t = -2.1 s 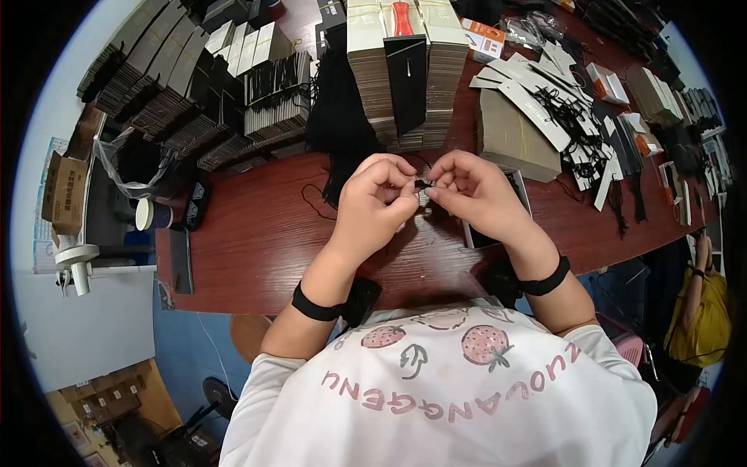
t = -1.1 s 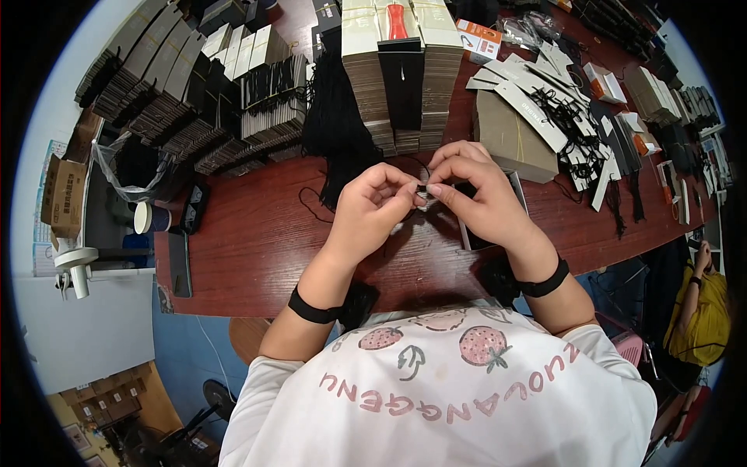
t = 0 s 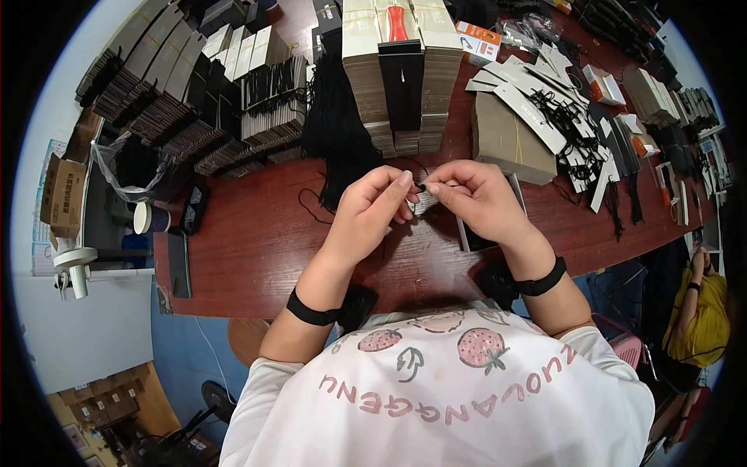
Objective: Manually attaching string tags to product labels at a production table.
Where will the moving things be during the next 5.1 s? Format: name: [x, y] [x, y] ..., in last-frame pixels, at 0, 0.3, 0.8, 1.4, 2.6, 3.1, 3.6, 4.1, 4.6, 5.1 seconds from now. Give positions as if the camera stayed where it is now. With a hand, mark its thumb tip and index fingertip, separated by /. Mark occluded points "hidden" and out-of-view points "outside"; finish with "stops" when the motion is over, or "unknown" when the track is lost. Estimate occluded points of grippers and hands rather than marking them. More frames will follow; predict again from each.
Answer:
black string loop: [421, 188] [424, 187] [407, 192] [405, 199] [439, 194] [436, 186] [411, 185] [411, 181] [401, 112] [394, 114]
gray paper tag: hidden hidden hidden hidden hidden hidden hidden [418, 103] [414, 109] [402, 98]
left hand: [407, 181]/[414, 186] [414, 190]/[415, 185] [393, 168]/[393, 171] [389, 178]/[391, 180] [459, 224]/[454, 173] [430, 200]/[436, 205] [398, 189]/[403, 196] [401, 194]/[406, 197] [381, 122]/[395, 122] [384, 132]/[400, 154]
right hand: [433, 190]/[429, 187] [431, 188]/[426, 191] [422, 189]/[420, 189] [428, 200]/[432, 204] [453, 218]/[449, 214] [498, 151]/[506, 147] [540, 104]/[556, 91] [430, 128]/[439, 114] [417, 138]/[415, 127] [422, 122]/[441, 103]

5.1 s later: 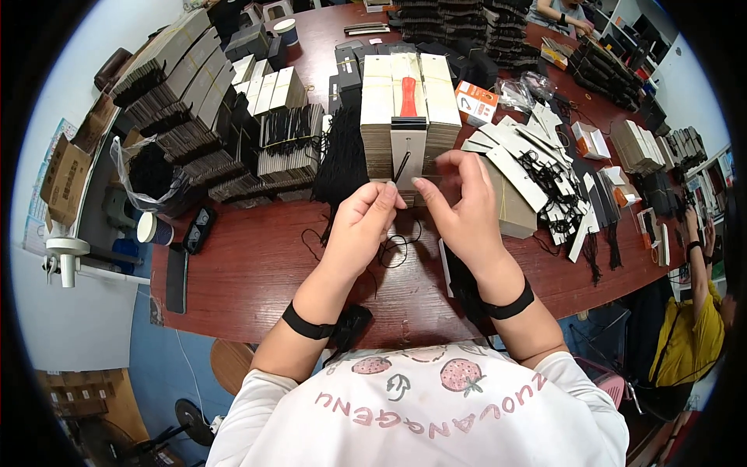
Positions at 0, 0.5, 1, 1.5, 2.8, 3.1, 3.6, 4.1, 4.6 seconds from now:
black string loop: [399, 173] [401, 174] [396, 198] [377, 252] [402, 190] [406, 233] [385, 274] [393, 240] [413, 241]
gray paper tag: [407, 159] [413, 159] [423, 172] [403, 216] [390, 223] [387, 272] [387, 278] [401, 254] [405, 252]
black paper tag: [401, 154] [391, 156] [388, 169] hidden [384, 216] [385, 284] hidden hidden hidden
left hand: [389, 188]/[400, 208] [383, 198]/[394, 218] [382, 207]/[391, 227] [379, 211]/[387, 231] [376, 255]/[393, 235] [366, 256]/[371, 252] [378, 248]/[389, 231] [407, 267]/[403, 225] [418, 270]/[406, 217]
right hand: [422, 182]/[439, 166] [403, 167]/[432, 154] [421, 194]/[434, 191] [411, 238]/[421, 223] [403, 189]/[393, 169] [411, 211]/[393, 199] [383, 259]/[367, 241] [398, 236]/[381, 226] [409, 230]/[405, 220]

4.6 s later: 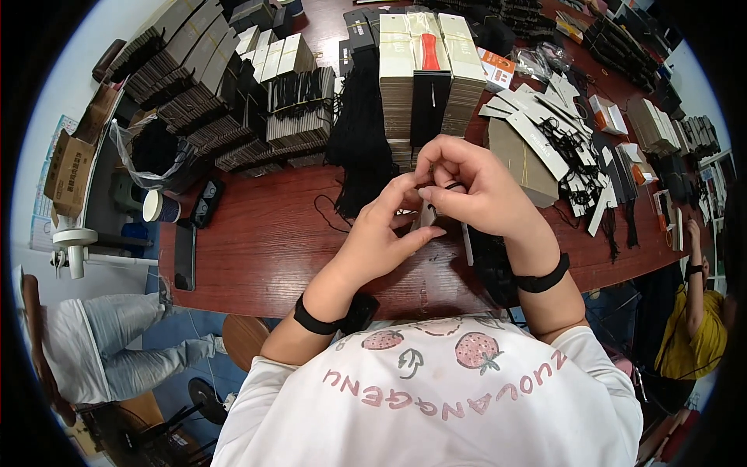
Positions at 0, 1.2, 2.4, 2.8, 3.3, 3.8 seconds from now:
black string loop: [434, 204] [445, 212] [461, 222] hidden hidden hidden
gray paper tag: [426, 216] [435, 216] [441, 221] [482, 209] [588, 128] hidden
second black string loop: hidden [439, 185] [439, 185] [439, 185] [424, 198] [439, 211]
left hand: [439, 236]/[427, 180] [438, 239]/[438, 194] [432, 240]/[444, 202] [437, 234]/[437, 190] [415, 220]/[410, 213] [427, 211]/[427, 203]
right hand: [431, 191]/[427, 181] [457, 215]/[465, 227] [473, 215]/[472, 231] [513, 203]/[515, 209] [597, 150]/[602, 148] [451, 216]/[446, 208]

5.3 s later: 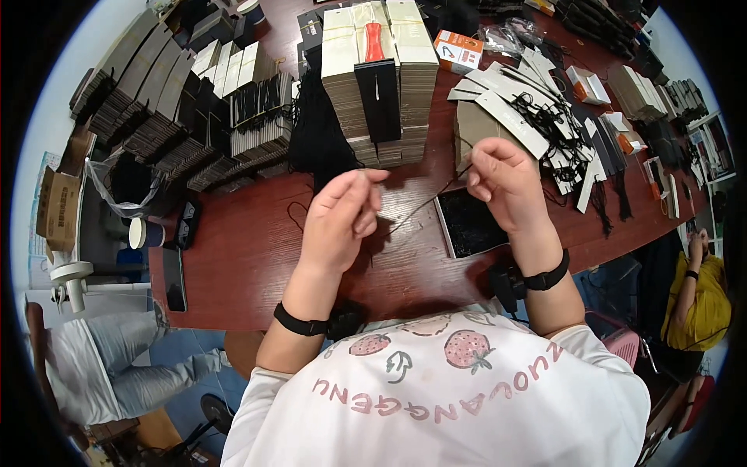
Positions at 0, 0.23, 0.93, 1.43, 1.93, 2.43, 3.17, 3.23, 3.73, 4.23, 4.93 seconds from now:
second black string loop: [430, 198] [400, 172] [419, 183] [416, 186] [411, 187] [414, 188] [421, 192] [420, 192] [415, 192] stops
left hand: [357, 179]/[382, 176] [399, 189]/[418, 176] [403, 204]/[418, 208] [403, 201]/[414, 196] [398, 197]/[401, 192] [399, 198]/[402, 193] stops
right hand: [482, 153]/[472, 152] [417, 194]/[411, 192] [414, 193]/[406, 193] [416, 187]/[411, 184] [468, 216]/[471, 208] [466, 221]/[469, 215] [462, 194]/[451, 182] [465, 193]/[454, 183] [474, 188]/[472, 183] [469, 199]/[467, 190] [480, 206]/[476, 198]

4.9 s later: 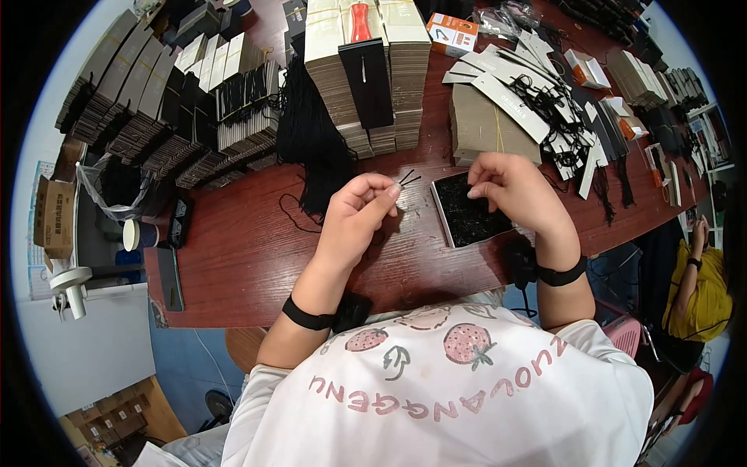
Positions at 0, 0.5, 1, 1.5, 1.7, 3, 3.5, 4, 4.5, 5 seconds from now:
second black string loop: [407, 180] [410, 180] [404, 174] [404, 175] [404, 176] [391, 210] [412, 182] stops
small black safety pin: hidden [435, 181] [421, 173] [416, 176] [409, 182] [406, 198] hidden hidden hidden hidden
left hand: [393, 191]/[396, 188] [397, 191]/[400, 187] [389, 185]/[394, 184] [387, 186]/[392, 182] [388, 185]/[393, 181] [375, 203]/[372, 210] [380, 183]/[374, 174] [393, 196]/[393, 193] [393, 200]/[389, 188] [391, 202]/[394, 194]
right hand: [478, 193]/[474, 184] [444, 178]/[433, 162] [433, 179]/[431, 173] [427, 185]/[426, 177] [419, 190]/[418, 182] [414, 200]/[409, 192] [407, 195]/[408, 189] [407, 192]/[411, 189] [413, 183]/[422, 181] [411, 189]/[425, 187]

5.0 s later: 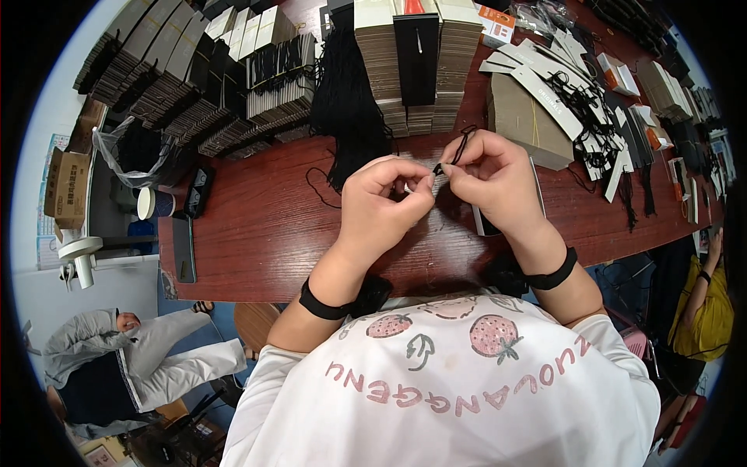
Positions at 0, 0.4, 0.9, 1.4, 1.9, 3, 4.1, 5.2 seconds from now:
second black string loop: [449, 159] [447, 162] [439, 167] [435, 175] [435, 178] [441, 173] [447, 187] [388, 116]
left hand: [426, 183]/[429, 175] [420, 167]/[428, 165] [422, 178]/[427, 169] [420, 181]/[423, 177] [420, 184]/[423, 181] [414, 177]/[411, 189] [430, 192]/[437, 180] [370, 131]/[378, 114]
right hand: [448, 171]/[462, 171] [449, 177]/[465, 178] [450, 165]/[460, 163] [453, 181]/[446, 169] [448, 181]/[444, 179] [459, 173]/[458, 174] [552, 113]/[561, 101] [456, 127]/[473, 111]

